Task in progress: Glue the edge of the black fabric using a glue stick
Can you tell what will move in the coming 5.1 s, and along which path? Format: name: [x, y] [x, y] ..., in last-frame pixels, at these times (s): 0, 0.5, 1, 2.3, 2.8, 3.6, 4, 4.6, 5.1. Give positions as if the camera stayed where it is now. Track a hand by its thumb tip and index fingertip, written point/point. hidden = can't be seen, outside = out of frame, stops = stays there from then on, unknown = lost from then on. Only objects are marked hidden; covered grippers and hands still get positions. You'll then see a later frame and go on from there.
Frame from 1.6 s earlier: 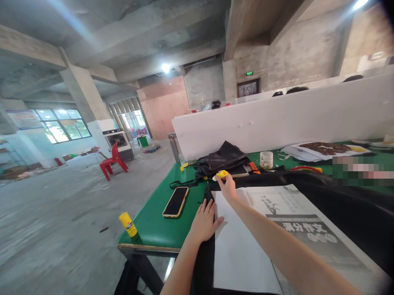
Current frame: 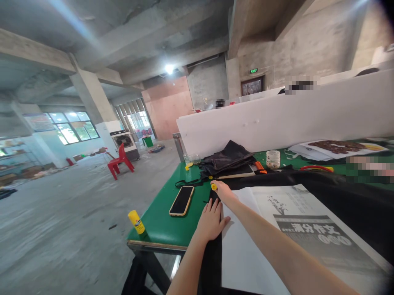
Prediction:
uncapped yellow glue stick: [214, 187] [220, 179] [220, 181] [215, 184] [219, 180] [215, 182] [222, 177] [214, 186] [215, 183]
right hand: [211, 185]/[212, 183] [216, 180]/[218, 180] [216, 182]/[218, 179] [213, 186]/[215, 183] [217, 181]/[218, 179] [213, 184]/[214, 183] [220, 179]/[220, 176] [212, 185]/[213, 183] [213, 184]/[214, 182]

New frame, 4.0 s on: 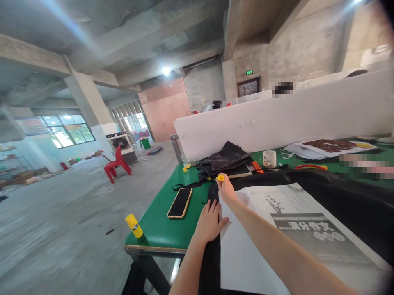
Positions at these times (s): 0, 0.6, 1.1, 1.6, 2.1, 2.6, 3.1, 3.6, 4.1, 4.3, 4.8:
uncapped yellow glue stick: [220, 179] [213, 187] [214, 184] [211, 186] [212, 185] [228, 176] [215, 183] [215, 183] [226, 177] [215, 183] [224, 178]
right hand: [218, 180]/[218, 177] [211, 187]/[212, 184] [211, 186]/[212, 183] [210, 186]/[208, 182] [210, 185]/[213, 185] [224, 176]/[225, 175] [213, 184]/[215, 182] [214, 183]/[216, 183] [223, 178]/[223, 177] [212, 186]/[215, 185] [222, 179]/[221, 178]

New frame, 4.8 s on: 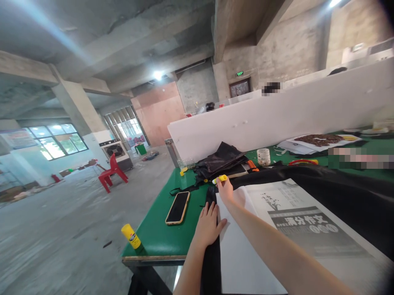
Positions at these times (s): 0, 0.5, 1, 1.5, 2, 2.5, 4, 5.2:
uncapped yellow glue stick: [220, 179] [215, 182] [212, 185] [210, 186] [213, 185] [204, 184] [197, 201] [197, 201]
right hand: [218, 180]/[217, 179] [212, 183]/[212, 179] [209, 185]/[210, 183] [209, 187]/[210, 186] [210, 186]/[212, 184] [209, 182]/[203, 182] [221, 186]/[218, 184] [224, 214]/[222, 198]

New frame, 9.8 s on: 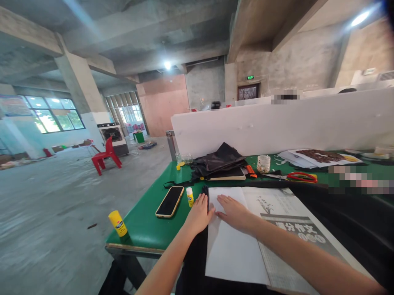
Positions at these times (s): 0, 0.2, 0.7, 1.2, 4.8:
left hand: [215, 208]/[209, 196] [216, 211]/[208, 198] [218, 214]/[208, 200] [219, 209]/[209, 199] [242, 276]/[245, 261]
right hand: [219, 210]/[218, 198] [216, 216]/[219, 201] [218, 221]/[219, 203] [215, 218]/[217, 202] unknown

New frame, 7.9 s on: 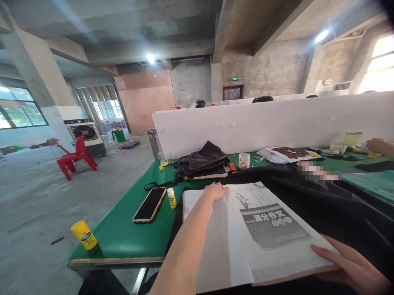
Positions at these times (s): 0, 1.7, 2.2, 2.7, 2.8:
left hand: [229, 187]/[222, 186] [228, 211]/[222, 198] [230, 210]/[222, 199] [184, 215]/[177, 216] [185, 217]/[179, 215]

